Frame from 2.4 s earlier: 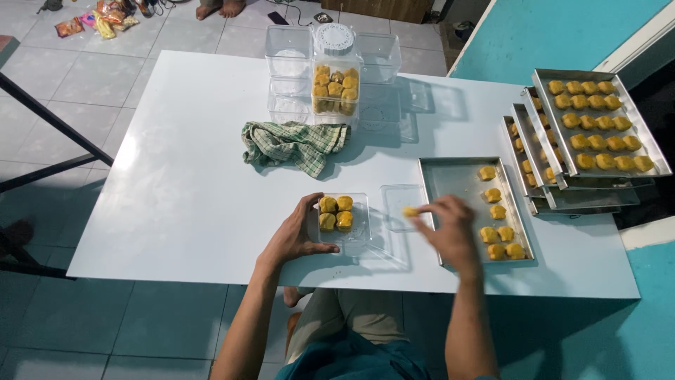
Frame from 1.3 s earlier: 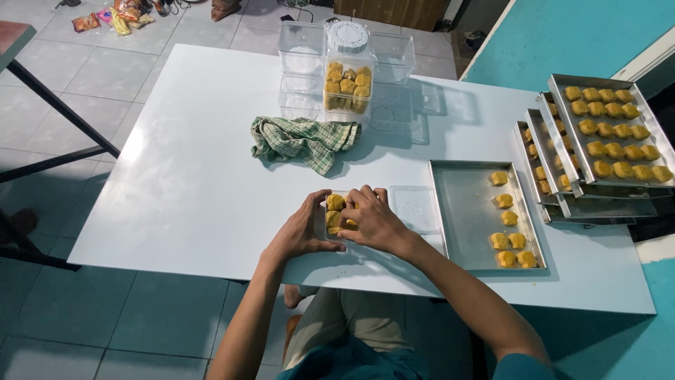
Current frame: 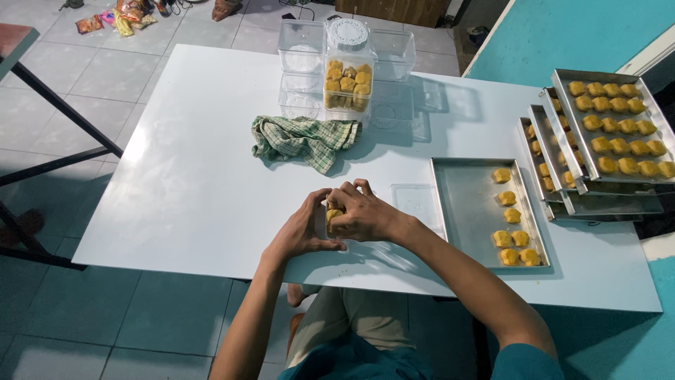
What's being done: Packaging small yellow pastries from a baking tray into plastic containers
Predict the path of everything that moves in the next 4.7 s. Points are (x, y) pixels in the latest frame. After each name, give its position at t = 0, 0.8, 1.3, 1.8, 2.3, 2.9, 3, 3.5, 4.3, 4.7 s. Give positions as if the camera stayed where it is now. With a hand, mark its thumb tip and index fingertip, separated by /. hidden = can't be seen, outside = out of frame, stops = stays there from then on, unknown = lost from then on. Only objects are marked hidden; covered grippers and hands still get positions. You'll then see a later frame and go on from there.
small yellow pastry: (502, 239) (502, 239) (502, 239) (502, 239) (508, 234) (495, 242) (496, 241) (421, 218) (338, 230) (335, 231)
right hand: (334, 232)/(342, 225) (341, 232)/(344, 224) (357, 218)/(363, 213) (507, 241)/(507, 232) (501, 243)/(503, 232) (497, 244)/(502, 242) (497, 246)/(504, 241) (424, 223)/(431, 220) (342, 233)/(350, 228) (339, 231)/(345, 229)

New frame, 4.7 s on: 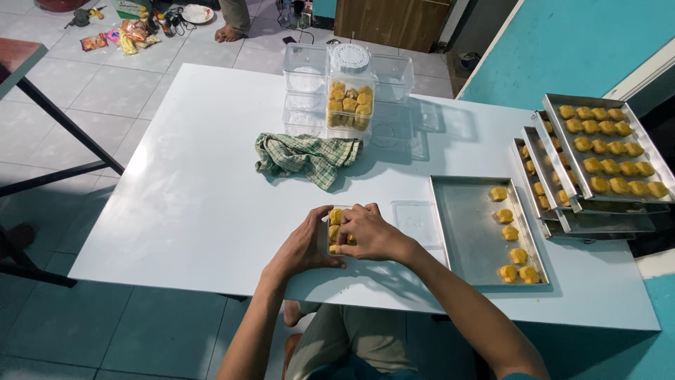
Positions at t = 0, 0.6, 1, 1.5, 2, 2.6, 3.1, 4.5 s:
small yellow pastry: (507, 273) (507, 273) (507, 273) (507, 273) (507, 273) (511, 271) (501, 261) (374, 245)
right hand: (338, 249)/(343, 247) (346, 251)/(350, 242) (344, 253)/(348, 241) (349, 251)/(349, 238) (403, 246)/(406, 243) (518, 276)/(515, 260) (503, 266)/(498, 254) (379, 252)/(385, 243)

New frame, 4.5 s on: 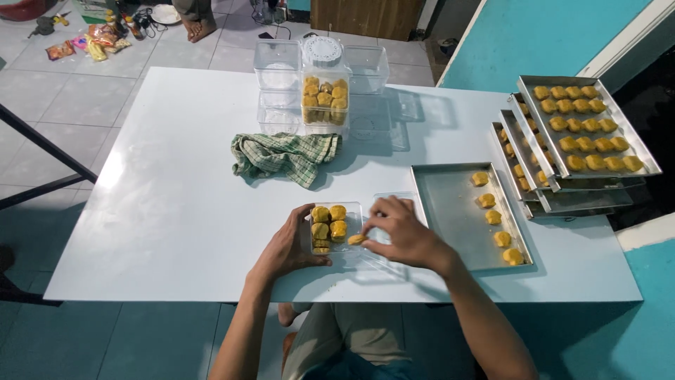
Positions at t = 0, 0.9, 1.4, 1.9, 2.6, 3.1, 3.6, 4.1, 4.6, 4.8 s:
small yellow pastry: (356, 240) (337, 242) stops
right hand: (363, 245)/(369, 236) (343, 244)/(348, 235) (346, 249)/(336, 229) (348, 248)/(336, 223) (347, 244)/(320, 219) (346, 250)/(327, 216) (340, 248)/(333, 220) (341, 249)/(338, 222) (356, 224)/(363, 218) (405, 216)/(410, 216)

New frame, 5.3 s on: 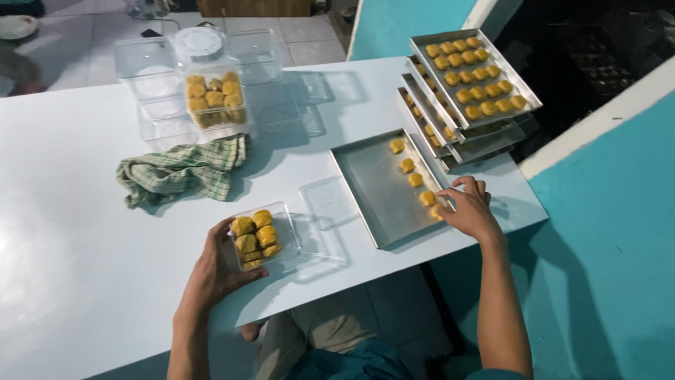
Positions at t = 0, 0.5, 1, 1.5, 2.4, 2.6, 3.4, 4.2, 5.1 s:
small yellow pastry: (437, 212) (440, 210) (437, 212) (308, 236) (264, 252) (264, 252) (270, 250) stops
right hand: (440, 209)/(441, 200) (436, 216)/(441, 204) (436, 217)/(446, 212) (319, 240)/(317, 229) (284, 251)/(286, 253) (289, 247)/(289, 253) (283, 249)/(288, 247) (285, 238)/(288, 233) (431, 208)/(430, 188)

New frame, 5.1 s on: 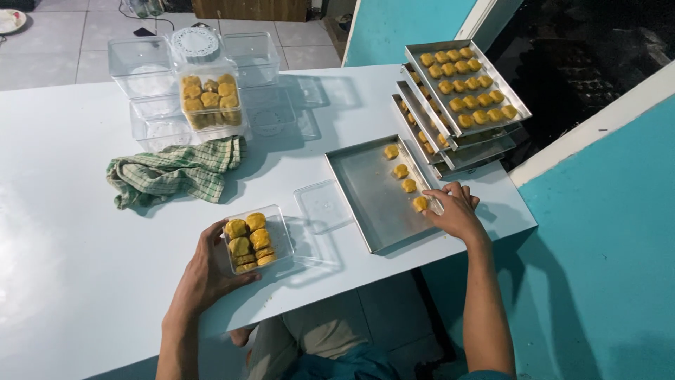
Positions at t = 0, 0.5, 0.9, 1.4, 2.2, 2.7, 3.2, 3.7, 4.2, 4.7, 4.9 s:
small yellow pastry: (420, 204) (422, 204) (413, 203) (265, 245) (242, 263) stops
small yellow pastry: (408, 186) (408, 186) (408, 186) (408, 186) (408, 186) (408, 186) (408, 186) (410, 186) (408, 193) (284, 240) (263, 249)
right hand: (424, 214)/(424, 194) (427, 214)/(426, 199) (416, 211)/(421, 201) (276, 257)/(275, 238) (246, 268)/(248, 252) (245, 261)/(248, 251) (357, 201)/(355, 196) (413, 198)/(415, 184) (409, 199)/(416, 189) (290, 252)/(293, 233) (268, 259)/(272, 240)

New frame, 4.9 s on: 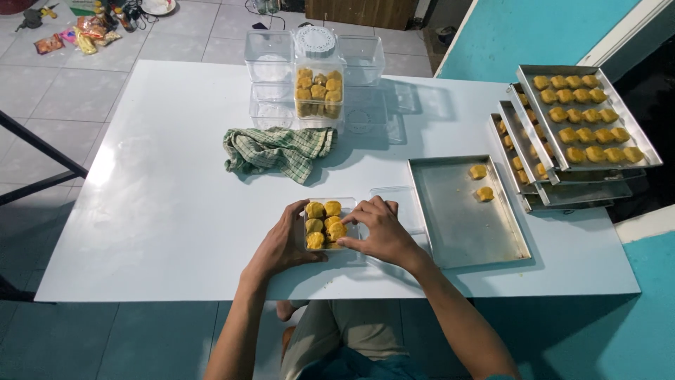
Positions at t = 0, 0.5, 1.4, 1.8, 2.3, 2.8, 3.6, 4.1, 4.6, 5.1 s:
small yellow pastry: (484, 194) (484, 194) (484, 194) (484, 194) (484, 194) (484, 194) (484, 197) (488, 202) (484, 206) (360, 206)
right hand: (339, 241)/(345, 226) (339, 243)/(341, 233) (338, 233)/(339, 231) (340, 231)/(341, 228) (344, 232)/(342, 231) (351, 233)/(344, 216) (487, 203)/(490, 194) (483, 206)/(495, 198) (486, 211)/(490, 208) (365, 207)/(359, 194)

